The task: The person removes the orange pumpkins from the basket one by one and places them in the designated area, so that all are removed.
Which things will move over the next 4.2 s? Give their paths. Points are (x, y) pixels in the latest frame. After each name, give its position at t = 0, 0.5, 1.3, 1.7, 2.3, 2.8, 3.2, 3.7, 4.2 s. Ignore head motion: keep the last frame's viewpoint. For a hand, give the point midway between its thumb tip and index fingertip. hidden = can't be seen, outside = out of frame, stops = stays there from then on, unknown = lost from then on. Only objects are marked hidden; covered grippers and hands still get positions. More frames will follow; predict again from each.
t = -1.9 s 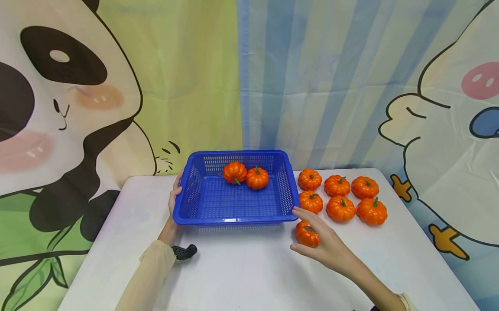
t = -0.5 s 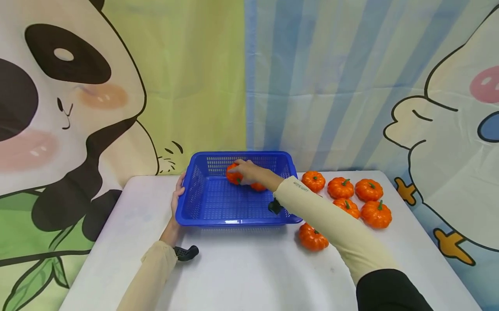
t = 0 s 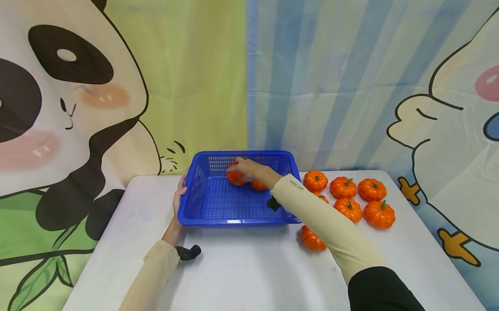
small orange pumpkin: (236, 175) (235, 174) (294, 198) (326, 211) (341, 219) (349, 226) (353, 230) (356, 233) (353, 238)
right hand: (233, 176) (228, 173) (299, 200) (333, 212) (345, 221) (353, 226) (354, 229) (359, 231) (353, 234)

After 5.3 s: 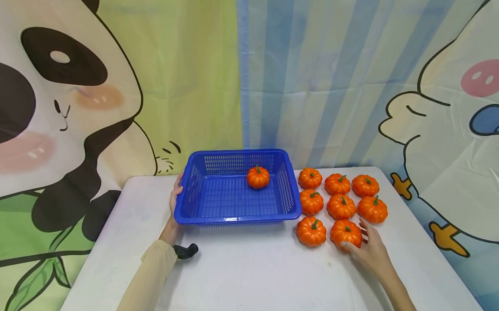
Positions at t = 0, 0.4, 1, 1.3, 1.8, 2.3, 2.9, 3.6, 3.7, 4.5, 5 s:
right hand: (351, 231) (354, 225) (344, 225) (335, 228) (318, 230) (308, 233) (287, 236) (270, 231) (269, 229) (253, 172) (250, 175)

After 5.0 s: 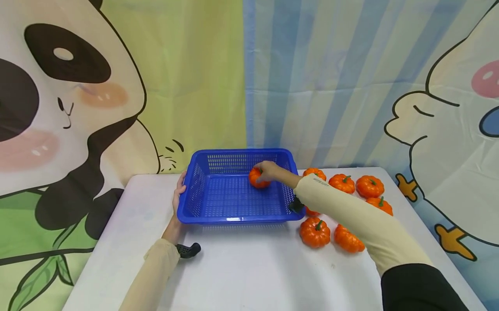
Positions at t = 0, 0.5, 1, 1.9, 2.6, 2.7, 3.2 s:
small orange pumpkin: (260, 177) (259, 178) (254, 173) (284, 194) (339, 208) (347, 208) hidden
right hand: (253, 175) (250, 178) (247, 172) (281, 192) (337, 204) (346, 205) unknown

